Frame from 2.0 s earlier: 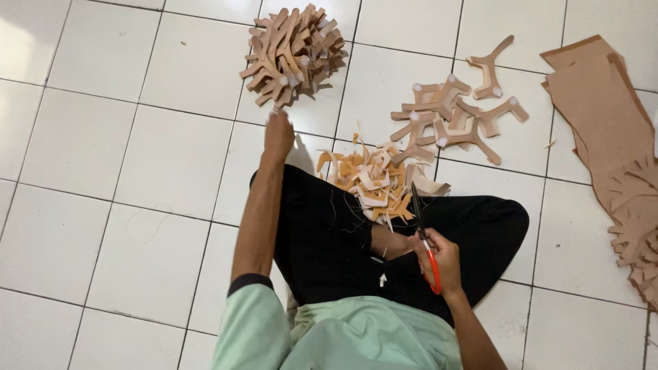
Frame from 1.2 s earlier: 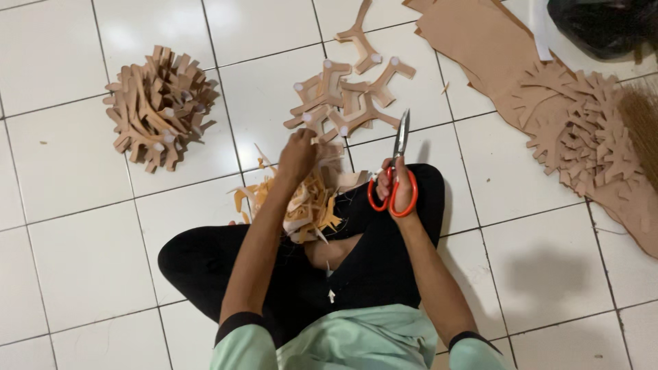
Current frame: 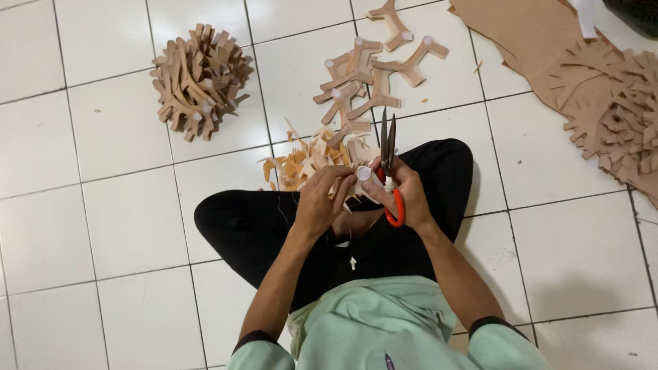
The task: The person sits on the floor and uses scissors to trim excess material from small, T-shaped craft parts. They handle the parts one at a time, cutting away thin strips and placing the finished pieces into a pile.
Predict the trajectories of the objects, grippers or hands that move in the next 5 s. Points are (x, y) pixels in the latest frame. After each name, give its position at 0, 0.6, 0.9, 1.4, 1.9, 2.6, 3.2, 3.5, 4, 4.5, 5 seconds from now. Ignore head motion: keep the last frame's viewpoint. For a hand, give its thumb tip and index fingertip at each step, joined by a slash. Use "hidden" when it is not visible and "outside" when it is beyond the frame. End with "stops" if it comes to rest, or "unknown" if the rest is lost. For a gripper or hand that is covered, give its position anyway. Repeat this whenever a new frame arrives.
red-handled scissors: (389, 173) (368, 217) (378, 203) (406, 169) (381, 206) (391, 195) (389, 185) (380, 204) (380, 204) (395, 203) (381, 209)
tan and orange T-shaped craft part: (352, 185) (318, 200) (318, 199) (340, 188) (315, 175) (335, 187) (340, 195) (334, 203) (335, 206) (336, 201) (345, 182)
left hand: (352, 177)/(346, 167) (326, 176)/(318, 173) (329, 178)/(323, 173) (319, 187)/(310, 171) (322, 182)/(317, 172) (340, 195)/(333, 181) (327, 187)/(319, 172) (329, 191)/(322, 178) (333, 192)/(325, 183) (329, 191)/(322, 185) (351, 203)/(340, 186)
right hand: (365, 186)/(372, 172) (381, 216)/(363, 234) (372, 217)/(369, 215) (379, 180)/(386, 163) (368, 219)/(383, 195) (372, 207)/(384, 194) (372, 197)/(384, 182) (367, 218)/(384, 191) (369, 219)/(385, 194) (379, 214)/(381, 195) (359, 200)/(370, 193)

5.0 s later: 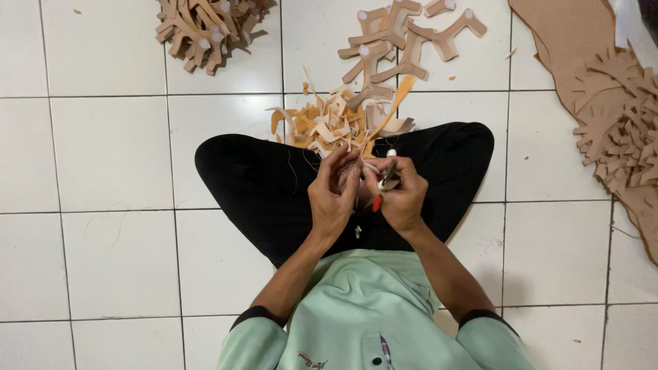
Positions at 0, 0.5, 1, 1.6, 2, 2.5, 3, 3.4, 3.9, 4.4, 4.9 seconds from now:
red-handled scissors: (387, 182) (402, 181) (414, 171) (400, 164) (402, 155) (421, 159) (417, 160) (401, 183) (390, 194) (400, 190) (396, 193)
tan and orange T-shaped craft part: (368, 144) (369, 123) (332, 131) (356, 127) (376, 145) (358, 136) (351, 149) (313, 140) (312, 132) (301, 128) (305, 126)
left hand: (357, 171)/(348, 151) (350, 166)/(356, 164) (357, 173)/(347, 157) (362, 179)/(356, 168) (362, 185)/(370, 178) (360, 189)/(369, 184) (353, 195)/(366, 196) (331, 162)/(330, 155) (335, 167)/(334, 164) (323, 162)/(322, 160) (327, 167)/(324, 162)
right hand: (366, 168)/(379, 163) (375, 176)/(391, 171) (381, 174)/(398, 163) (376, 172)/(387, 160) (375, 167)/(385, 153) (378, 173)/(401, 156) (375, 180)/(394, 160) (381, 191)/(393, 174) (372, 210)/(396, 181) (379, 203)/(404, 177) (377, 207)/(393, 183)

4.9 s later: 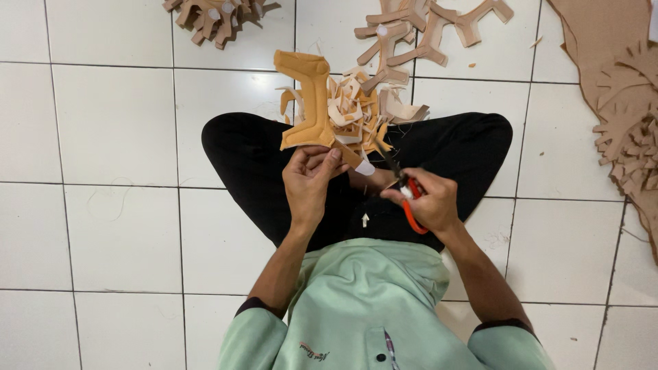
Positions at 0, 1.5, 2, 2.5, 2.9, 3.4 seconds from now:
red-handled scissors: (403, 183) (393, 156) (374, 198) (402, 148) (415, 145) (399, 150)
tan and orange T-shaped craft part: (315, 109) (327, 133) (316, 128) (361, 177) (365, 163) (361, 173)
left hand: (335, 152)/(332, 147) (342, 152)/(345, 151) (334, 144)/(337, 145) (359, 184)/(369, 190) (358, 155)/(360, 136) (354, 149)/(357, 147)
right hand: (383, 196)/(401, 173) (386, 155)/(371, 161) (394, 199)/(369, 216) (368, 163)/(380, 149) (373, 159)/(392, 141) (372, 163)/(374, 147)

